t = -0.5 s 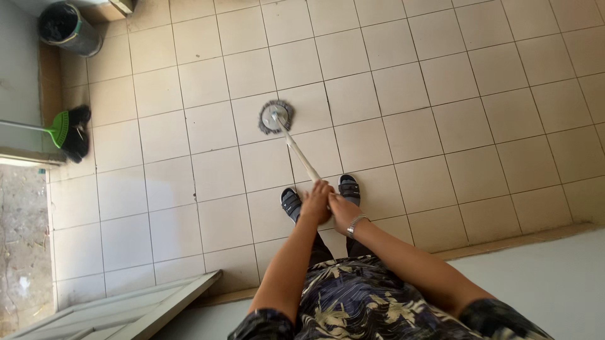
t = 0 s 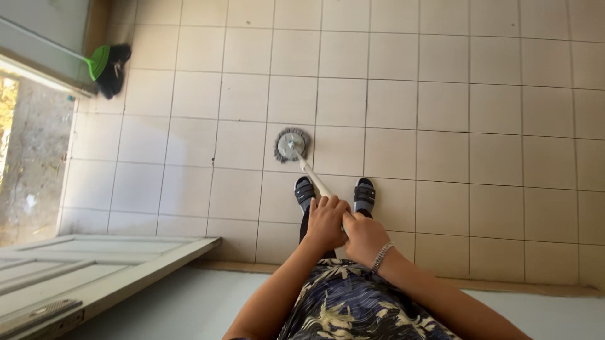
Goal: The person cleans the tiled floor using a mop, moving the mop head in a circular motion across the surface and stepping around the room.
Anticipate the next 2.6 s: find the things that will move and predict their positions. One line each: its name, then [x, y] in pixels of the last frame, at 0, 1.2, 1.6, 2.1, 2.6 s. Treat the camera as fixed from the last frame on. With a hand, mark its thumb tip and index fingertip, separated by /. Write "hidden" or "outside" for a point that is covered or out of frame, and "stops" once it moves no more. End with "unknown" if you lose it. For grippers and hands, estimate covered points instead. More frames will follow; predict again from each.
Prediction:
spin mop with round grey head and white handle: [307, 170] [290, 166] [330, 153] [351, 176] [341, 139]
left hand: [344, 225]/[346, 208] [349, 216]/[346, 211] [366, 219]/[369, 208] [383, 247]/[384, 234] [349, 213]/[364, 192]
right hand: [349, 236]/[346, 213] [351, 237]/[347, 215] [362, 232]/[365, 213] [374, 258]/[383, 235] [362, 206]/[355, 212]

